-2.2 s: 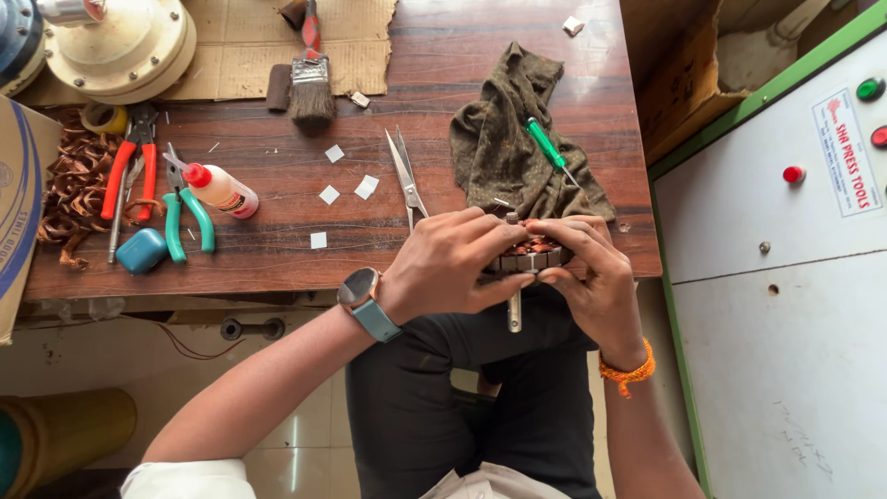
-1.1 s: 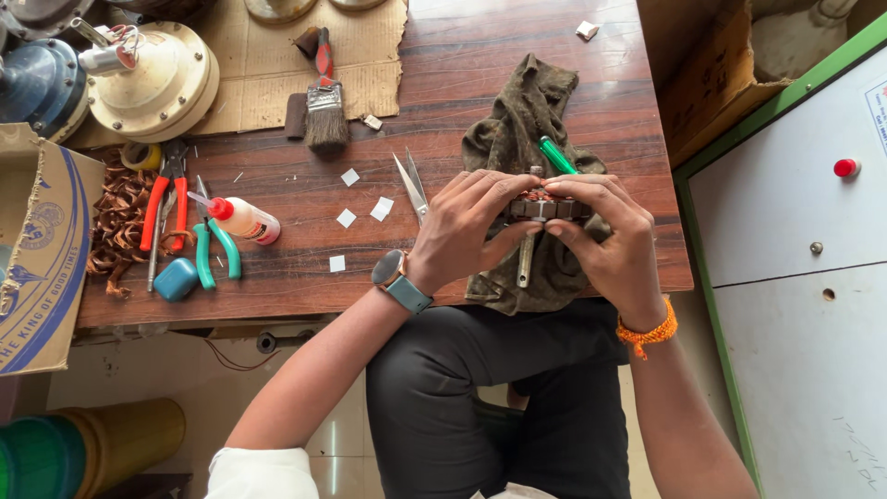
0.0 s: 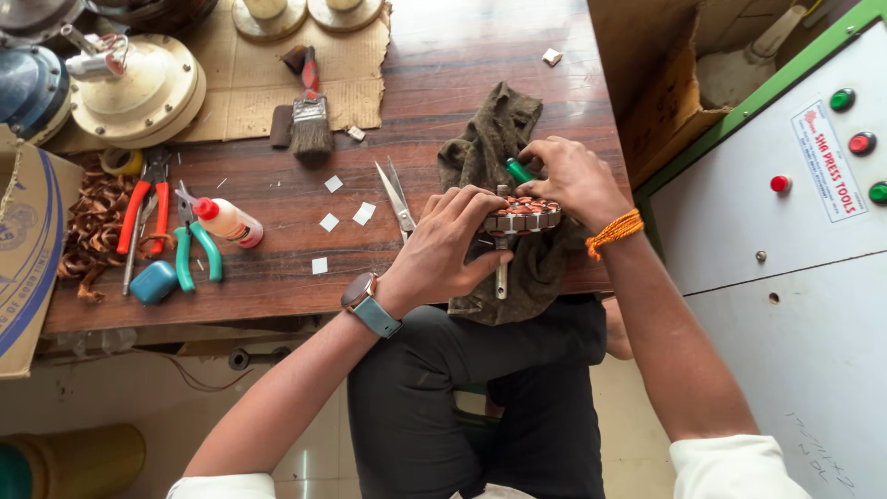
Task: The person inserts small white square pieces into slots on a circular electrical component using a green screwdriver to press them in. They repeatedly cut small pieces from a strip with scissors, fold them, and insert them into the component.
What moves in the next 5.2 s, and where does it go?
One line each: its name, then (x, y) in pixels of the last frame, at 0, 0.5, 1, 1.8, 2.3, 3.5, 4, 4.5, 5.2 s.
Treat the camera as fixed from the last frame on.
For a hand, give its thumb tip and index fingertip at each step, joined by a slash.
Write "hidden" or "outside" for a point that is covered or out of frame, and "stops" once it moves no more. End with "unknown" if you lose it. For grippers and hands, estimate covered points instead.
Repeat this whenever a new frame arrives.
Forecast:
green screwdriver: (524, 176) (633, 178) (640, 186) (622, 207) (603, 215) (628, 202) (619, 247) (588, 274) (620, 250)
left hand: (508, 261)/(502, 207) (522, 252)/(530, 195) (532, 249)/(539, 204) (535, 240)/(538, 207) (537, 238)/(535, 204) (532, 242)/(547, 202) (531, 245)/(545, 201) (544, 239)/(553, 199) (517, 232)/(522, 191)
right hand: (521, 190)/(527, 159) (643, 159)/(643, 129) (665, 178)/(652, 154) (626, 195)/(635, 175) (596, 209)/(602, 189) (577, 201)/(585, 184) (582, 240)/(594, 229) (553, 246)/(568, 238) (577, 240)/(582, 227)

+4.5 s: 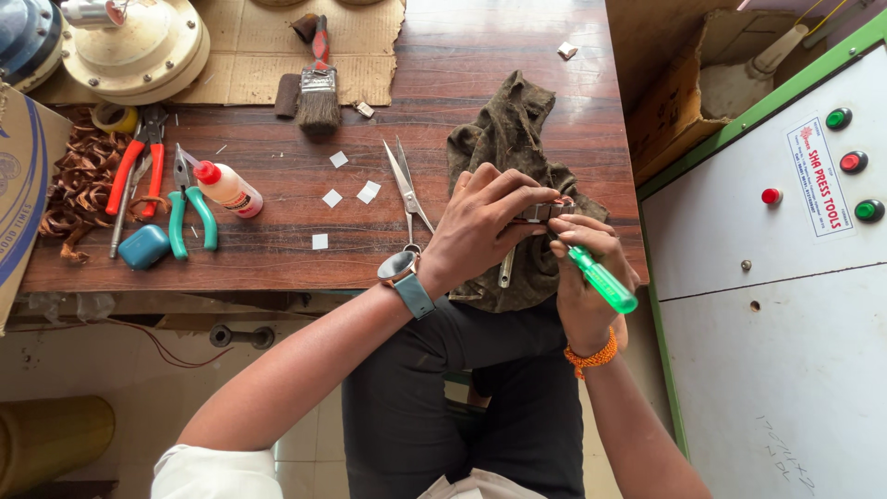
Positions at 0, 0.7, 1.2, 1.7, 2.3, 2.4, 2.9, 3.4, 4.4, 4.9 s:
green screwdriver: (589, 268) (621, 245) (616, 240) (588, 263) (637, 232) (668, 217) (631, 229) (610, 229) (679, 152) (578, 181)
left hand: (544, 231)/(557, 191) (518, 222)/(527, 181) (526, 232)/(544, 181) (522, 225)/(549, 189) (520, 225)/(546, 179) (521, 240)/(538, 173) (524, 230)/(529, 188) (532, 228)/(533, 187) (550, 227)/(551, 179) (350, 245)/(339, 208)
right hand: (554, 238)/(569, 232) (578, 233)/(584, 222) (563, 226)/(574, 217) (548, 229)/(561, 230) (590, 214)/(596, 215) (622, 203)/(627, 206) (574, 224)/(577, 214) (556, 223)/(561, 212) (638, 169)/(636, 173) (537, 274)/(535, 268)

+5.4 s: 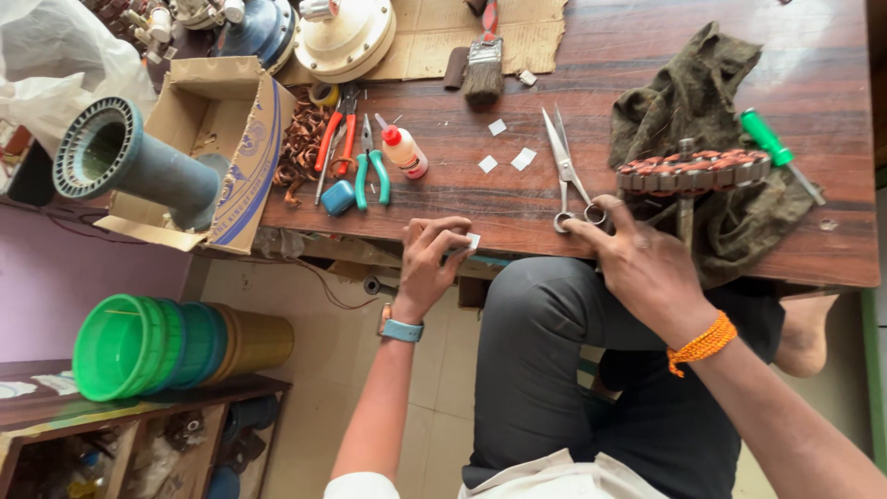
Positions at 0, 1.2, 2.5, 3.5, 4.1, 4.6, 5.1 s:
steel scissors: (568, 173) (843, 298) (775, 280) (784, 286) (633, 242) (594, 199) (594, 199)
small white square piece: (473, 241) (662, 174) (797, 219) (800, 223) (541, 149) (566, 195) (645, 253)
left hand: (471, 249)/(465, 239) (652, 180)/(670, 158) (789, 214)/(790, 218) (799, 216)/(795, 215) (533, 152)/(535, 132) (555, 200)/(557, 194) (630, 254)/(632, 244)
right hand: (606, 244)/(570, 220) (755, 333)/(758, 299) (709, 365)/(699, 308) (717, 374)/(716, 314) (617, 293)/(623, 228) (602, 221)/(596, 191) (636, 260)/(645, 253)

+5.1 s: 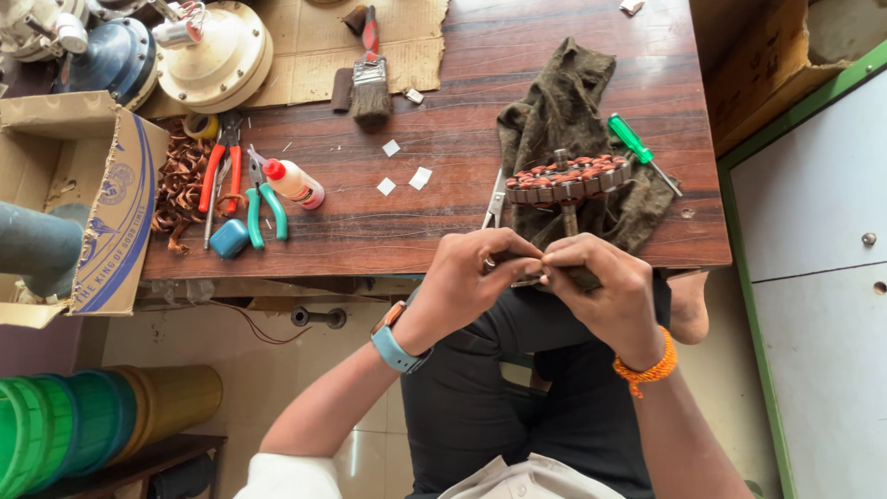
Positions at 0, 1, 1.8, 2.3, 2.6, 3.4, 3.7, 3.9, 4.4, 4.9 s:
small white square piece: (542, 263) (606, 242) (625, 257) (608, 252) (634, 257) (632, 240) (627, 233) (638, 249) (601, 298) (618, 265)
left hand: (535, 261)/(536, 251) (596, 263)/(596, 240) (610, 264)/(624, 243) (597, 253)/(599, 254) (626, 256)/(625, 243) (608, 245)/(613, 236) (602, 242)/(619, 229) (610, 255)/(617, 242) (594, 311)/(599, 287) (601, 293)/(617, 240)
right hand: (543, 266)/(549, 258) (614, 232)/(610, 230) (632, 263)/(652, 244) (608, 251)/(629, 240) (639, 247)/(657, 246) (634, 240)/(646, 231) (637, 223)/(640, 223) (638, 240)/(657, 229) (614, 295)/(613, 295) (630, 267)/(630, 260)

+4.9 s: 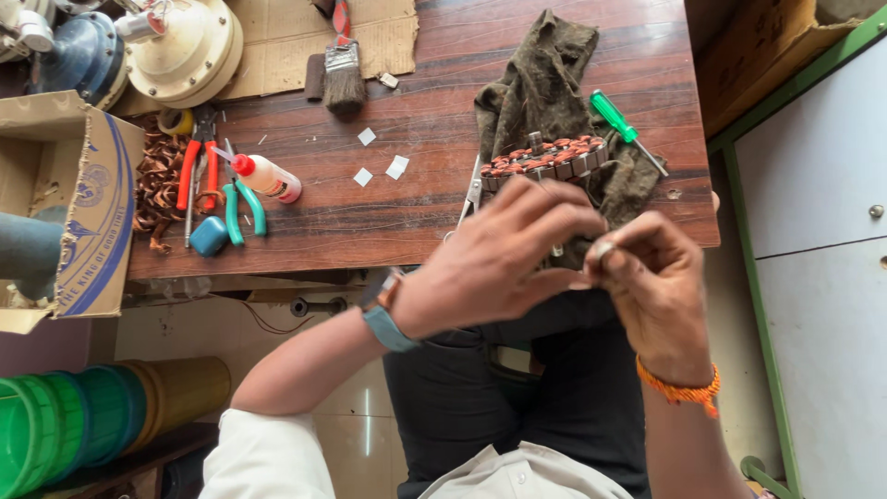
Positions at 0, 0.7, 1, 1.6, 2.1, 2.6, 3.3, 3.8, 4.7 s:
circular stator with copper windings: (543, 161) (554, 170) (557, 174) (561, 172) (550, 170) (567, 162) (564, 163) (561, 137) (538, 179)
small white square piece: (603, 251) (592, 187) (589, 192) (586, 188) (576, 185) (596, 175) (584, 173) (573, 181) (553, 195)
left hand: (583, 281)/(596, 227) (563, 199)/(580, 132) (570, 198)/(587, 136) (579, 189)/(606, 150) (573, 194)/(588, 133) (592, 182)/(609, 131) (581, 179)/(605, 135) (565, 153)/(588, 110) (552, 203)/(543, 159)
right hand: (615, 252)/(616, 245) (602, 174)/(611, 180) (597, 183)/(596, 189) (599, 190)/(603, 188) (590, 188)/(596, 183) (611, 186)/(606, 176) (608, 185)/(586, 175) (586, 155)/(573, 143) (551, 200)/(566, 152)

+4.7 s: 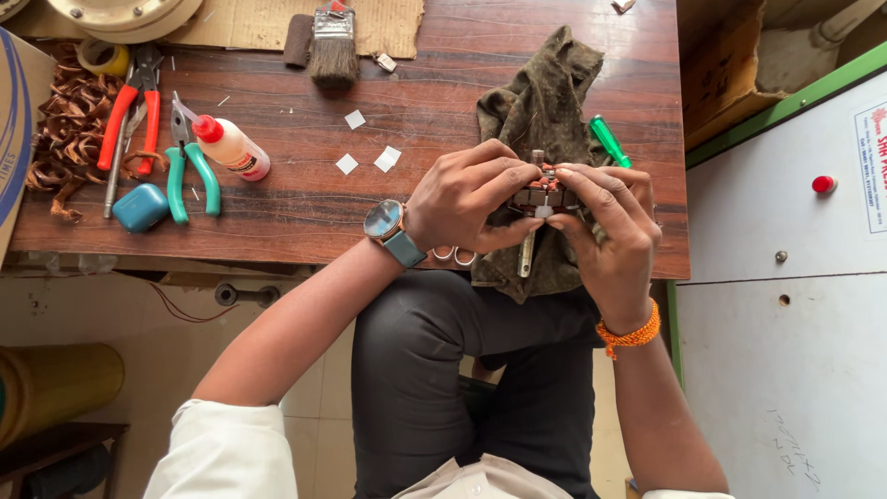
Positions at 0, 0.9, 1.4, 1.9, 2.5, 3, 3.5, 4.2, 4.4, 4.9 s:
circular stator with copper windings: (538, 194) (543, 212) (534, 209) (536, 207) (532, 210) (536, 208) (534, 204) (532, 213) (529, 211) (538, 210)
small white square piece: (543, 211) (554, 237) (541, 229) (538, 228) (538, 231) (541, 228) hidden hidden hidden hidden
left hand: (540, 218)/(539, 174) (532, 244)/(549, 192) (523, 233)/(542, 189) (525, 239)/(541, 186) (532, 243)/(527, 189) (539, 237)/(529, 193) (530, 225)/(531, 187) (524, 238)/(555, 195) (518, 238)/(553, 200) (520, 242)/(560, 202)
right hand: (542, 216)/(564, 170) (562, 243)/(571, 191) (551, 236)/(553, 185) (540, 232)/(558, 186) (542, 234)/(560, 186) (547, 229)/(561, 191) (545, 224)/(552, 183) (545, 232)/(561, 193) (542, 237)/(557, 198) (588, 165)/(608, 133)

